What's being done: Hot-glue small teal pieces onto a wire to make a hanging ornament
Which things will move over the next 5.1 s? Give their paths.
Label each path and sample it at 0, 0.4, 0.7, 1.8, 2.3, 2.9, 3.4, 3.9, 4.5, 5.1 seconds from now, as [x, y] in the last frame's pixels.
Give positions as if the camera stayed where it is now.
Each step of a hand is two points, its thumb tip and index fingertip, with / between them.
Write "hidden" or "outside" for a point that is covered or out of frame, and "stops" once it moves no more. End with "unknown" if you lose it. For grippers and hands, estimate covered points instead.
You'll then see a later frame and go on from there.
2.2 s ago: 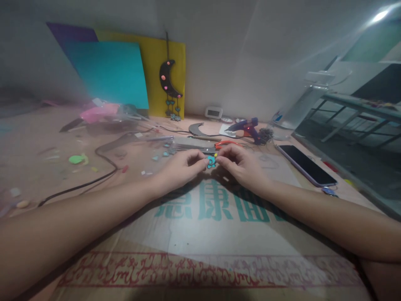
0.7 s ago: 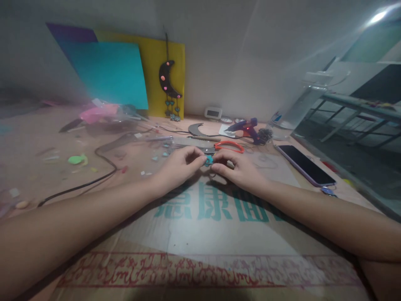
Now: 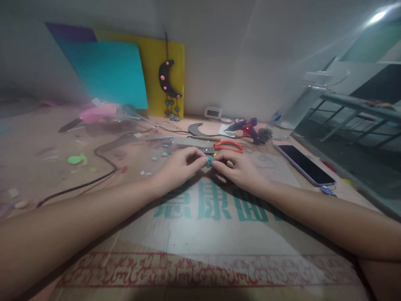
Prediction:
left hand: [207, 159]/[205, 164] [208, 164]/[205, 166] [207, 164]/[204, 167] [199, 147]/[202, 153] [202, 155]/[199, 152] [200, 146]/[197, 159] [208, 156]/[202, 164] [205, 160]/[202, 165] [200, 158]/[202, 164] [205, 160]/[203, 164]

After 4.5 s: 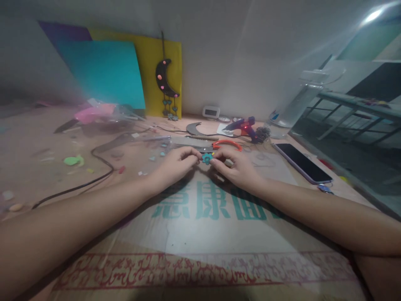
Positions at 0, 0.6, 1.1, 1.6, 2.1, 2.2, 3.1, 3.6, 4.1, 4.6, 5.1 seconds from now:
teal star piece on a thin cord: [207, 158] [206, 159] [208, 156] [208, 156] [213, 150] [215, 148] [208, 159] [208, 157] [207, 155] [208, 157] [208, 159]
left hand: [198, 157]/[200, 163] [203, 160]/[201, 163] [197, 150]/[196, 156] [177, 139]/[179, 149] [196, 141]/[191, 146] [198, 144]/[194, 149] [207, 162]/[203, 170] [206, 163]/[202, 169] [205, 158]/[201, 163] [206, 158]/[204, 163] [207, 157]/[209, 162]
right hand: [211, 160]/[214, 165] [211, 162]/[215, 167] [211, 159]/[215, 164] [212, 158]/[215, 163] [216, 149]/[219, 156] [217, 147]/[220, 155] [214, 156]/[216, 163] [212, 160]/[214, 164] stops

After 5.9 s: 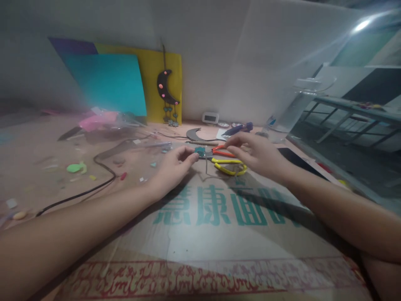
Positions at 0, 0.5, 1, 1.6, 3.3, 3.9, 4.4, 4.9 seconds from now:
teal star piece on a thin cord: [200, 151] [200, 152] [206, 160] [194, 145] [199, 152] [198, 154] stops
scissors with red and yellow handles: [209, 156] [211, 157] [236, 128] [240, 130] [231, 149] [231, 151] stops
left hand: [198, 155]/[196, 158] [198, 156]/[197, 159] [203, 163]/[201, 165] [193, 149]/[191, 153] [200, 157]/[196, 159] [200, 158]/[199, 161] [202, 159]/[201, 162] [202, 162]/[201, 164]
right hand: [228, 149]/[224, 150] [226, 163]/[213, 150] [229, 140]/[236, 124] [235, 142]/[239, 130] [233, 154]/[232, 143] [235, 152]/[232, 144] [237, 152]/[232, 146] [232, 158]/[233, 146]

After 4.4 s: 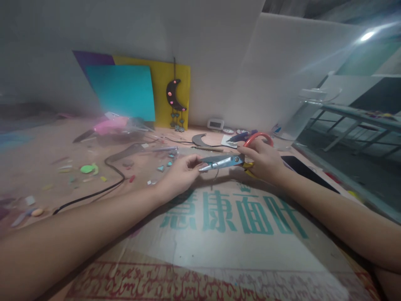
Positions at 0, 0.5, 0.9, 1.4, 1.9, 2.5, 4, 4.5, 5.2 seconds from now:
teal star piece on a thin cord: [205, 161] [205, 163] [208, 159] [209, 159] [212, 166] [215, 172] hidden [215, 172] [214, 172]
scissors with red and yellow handles: [236, 159] [236, 159] [237, 155] [236, 150] [228, 158] stops
left hand: [208, 165]/[207, 168] [208, 167]/[207, 169] [208, 165]/[206, 167] [207, 162]/[205, 167] [210, 166]/[206, 172] [214, 173]/[212, 177] [207, 173]/[210, 172] [209, 172]/[217, 169] [210, 169]/[212, 163]
right hand: [242, 158]/[237, 152] [237, 164]/[239, 153] [237, 163]/[239, 148] [233, 161]/[235, 146] [233, 159]/[231, 156] [217, 171]/[219, 176] [226, 179]/[221, 178] [225, 174]/[220, 173] [218, 172]/[218, 176]

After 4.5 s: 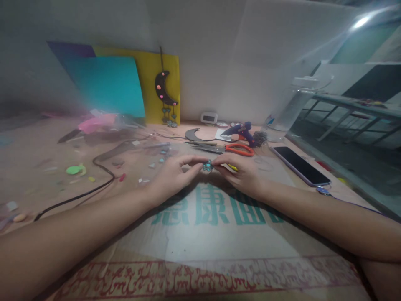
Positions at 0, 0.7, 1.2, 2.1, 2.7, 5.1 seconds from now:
teal star piece on a thin cord: [207, 166] [207, 166] [213, 156] [206, 166] [201, 163] [204, 170]
left hand: [201, 166]/[209, 163] [202, 163]/[204, 158] [200, 160]/[199, 155] [201, 165]/[201, 161] [193, 162]/[201, 162] [203, 166]/[203, 170]
right hand: [217, 167]/[213, 167] [210, 166]/[211, 170] [217, 152]/[219, 160] [211, 162]/[211, 170] [213, 164]/[214, 165] unknown

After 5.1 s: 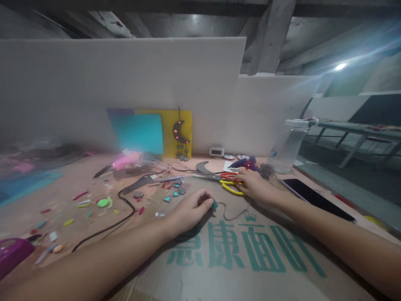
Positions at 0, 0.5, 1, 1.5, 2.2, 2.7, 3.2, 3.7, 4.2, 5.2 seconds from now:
teal star piece on a thin cord: [214, 205] [213, 203] [211, 201] [206, 197] [198, 192] [199, 191] [201, 193] [202, 199] [204, 205] [213, 203]
left hand: [213, 200]/[213, 204] [212, 197]/[212, 201] [209, 195]/[211, 194] [215, 202]/[217, 208] [201, 182]/[200, 189] [203, 182]/[200, 189] [204, 184]/[202, 192] [213, 198]/[209, 206] [217, 205]/[213, 211] [212, 202]/[214, 195]

